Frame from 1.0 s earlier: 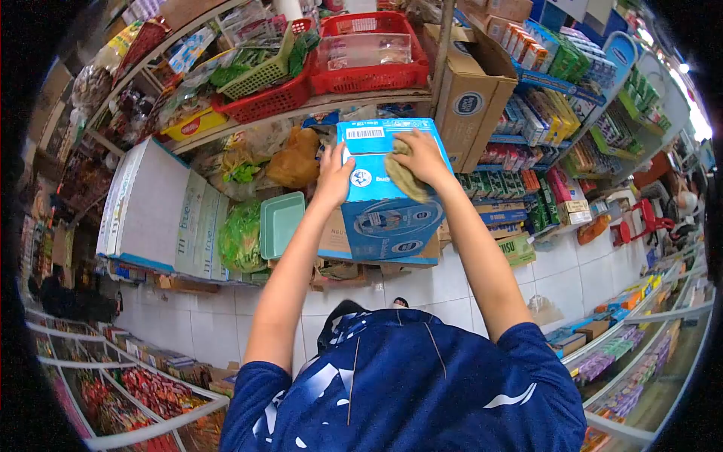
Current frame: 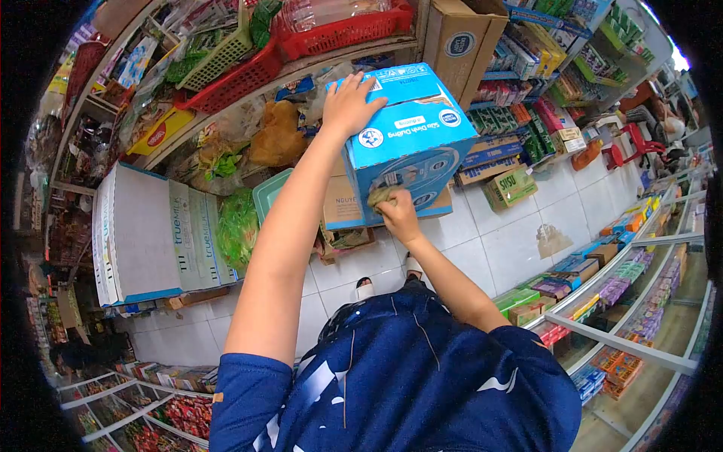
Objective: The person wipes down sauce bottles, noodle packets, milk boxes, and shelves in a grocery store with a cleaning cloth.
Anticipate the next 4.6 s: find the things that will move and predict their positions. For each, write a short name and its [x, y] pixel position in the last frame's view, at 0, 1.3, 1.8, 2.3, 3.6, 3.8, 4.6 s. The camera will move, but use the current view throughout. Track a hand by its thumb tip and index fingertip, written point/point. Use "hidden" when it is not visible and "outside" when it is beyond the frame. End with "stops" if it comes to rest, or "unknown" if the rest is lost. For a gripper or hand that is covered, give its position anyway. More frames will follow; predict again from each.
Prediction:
yellow-green cleaning cloth: [381, 198] [469, 165] [469, 132] [445, 162] [431, 75] [417, 116] [456, 165]
right hand: [385, 209]/[379, 205] [476, 170]/[478, 163] [469, 133]/[462, 118] [441, 158]/[440, 149] [428, 75]/[424, 73] [412, 108]/[412, 107] [442, 143]/[435, 143]

